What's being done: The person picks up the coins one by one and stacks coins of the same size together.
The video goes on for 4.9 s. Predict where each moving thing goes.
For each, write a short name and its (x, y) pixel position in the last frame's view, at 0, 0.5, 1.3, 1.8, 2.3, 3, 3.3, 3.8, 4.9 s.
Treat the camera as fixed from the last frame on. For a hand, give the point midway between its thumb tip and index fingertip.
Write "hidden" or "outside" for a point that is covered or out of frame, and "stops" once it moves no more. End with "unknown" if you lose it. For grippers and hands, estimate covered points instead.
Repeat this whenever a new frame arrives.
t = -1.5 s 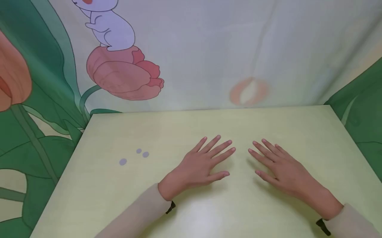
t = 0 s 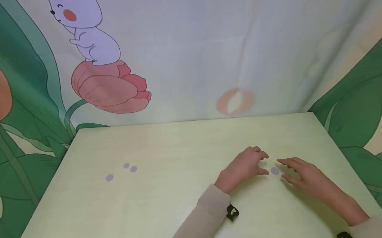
large silver coin: (275, 171) (275, 171) (276, 174) (267, 176) (265, 177) (247, 176) (232, 175) (211, 168) (190, 161)
left hand: (255, 161) (260, 167) (256, 168) (249, 172) (250, 173) (233, 172) (222, 170) (203, 164) (184, 157)
right hand: (266, 164) (266, 165) (263, 168) (255, 171) (254, 172) (237, 172) (224, 170) (205, 163) (187, 157)

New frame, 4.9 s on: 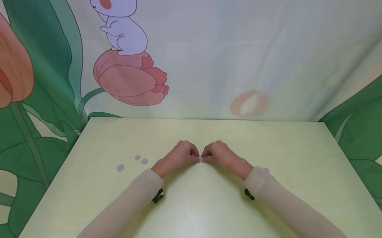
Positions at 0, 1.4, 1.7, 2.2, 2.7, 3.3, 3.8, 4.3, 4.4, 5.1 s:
large silver coin: (121, 168) (121, 168) (121, 168) (120, 166) (120, 167) (122, 166) (130, 158) (159, 149) (165, 148) (194, 151)
left hand: (194, 155) (123, 156) (121, 162) (125, 163) (125, 164) (125, 163) (132, 156) (158, 148) (163, 148) (188, 150)

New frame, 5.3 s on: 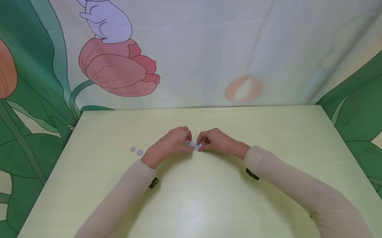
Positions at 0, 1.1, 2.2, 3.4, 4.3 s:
right hand: (194, 145) (195, 145) (248, 148) (251, 153) (249, 147)

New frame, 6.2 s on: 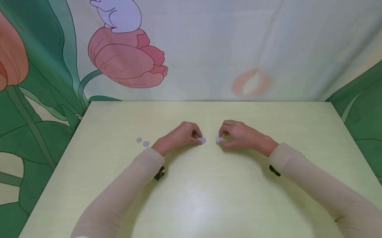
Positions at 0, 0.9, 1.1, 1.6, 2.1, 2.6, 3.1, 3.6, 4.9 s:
medium silver coin: (219, 139) (213, 141) stops
medium silver coin: (146, 143) (146, 143) (146, 143) (146, 143) (146, 143) (146, 143) (146, 143) (146, 144) (160, 135)
left hand: (197, 139) (197, 139) (197, 138) (199, 138) (197, 137) (157, 134) (143, 143) (147, 142) (160, 135)

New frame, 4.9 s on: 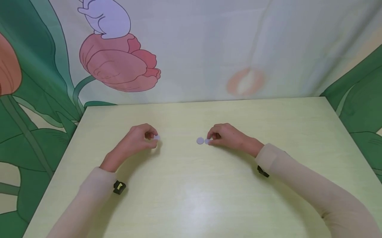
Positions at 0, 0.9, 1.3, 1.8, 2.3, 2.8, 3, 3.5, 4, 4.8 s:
medium silver coin: (156, 138) (179, 135) (188, 135) (198, 136) (204, 138) (208, 139) stops
left hand: (157, 137) (177, 134) (184, 134) (194, 135) (199, 136) (202, 137) stops
right hand: (203, 140) (204, 139) (204, 138) (204, 139) (204, 138) (205, 138) (205, 138) (206, 138) (207, 138) (236, 137)

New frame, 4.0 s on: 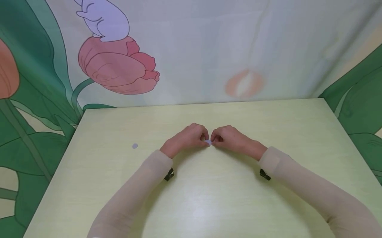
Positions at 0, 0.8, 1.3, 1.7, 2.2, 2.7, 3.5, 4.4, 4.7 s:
small silver coin: hidden (257, 149) (257, 149) (255, 150) (253, 149) (249, 142) (249, 142) (247, 139) (247, 139)
right hand: (207, 140) (235, 138) (246, 148) (245, 148) (244, 147) (239, 141) stops

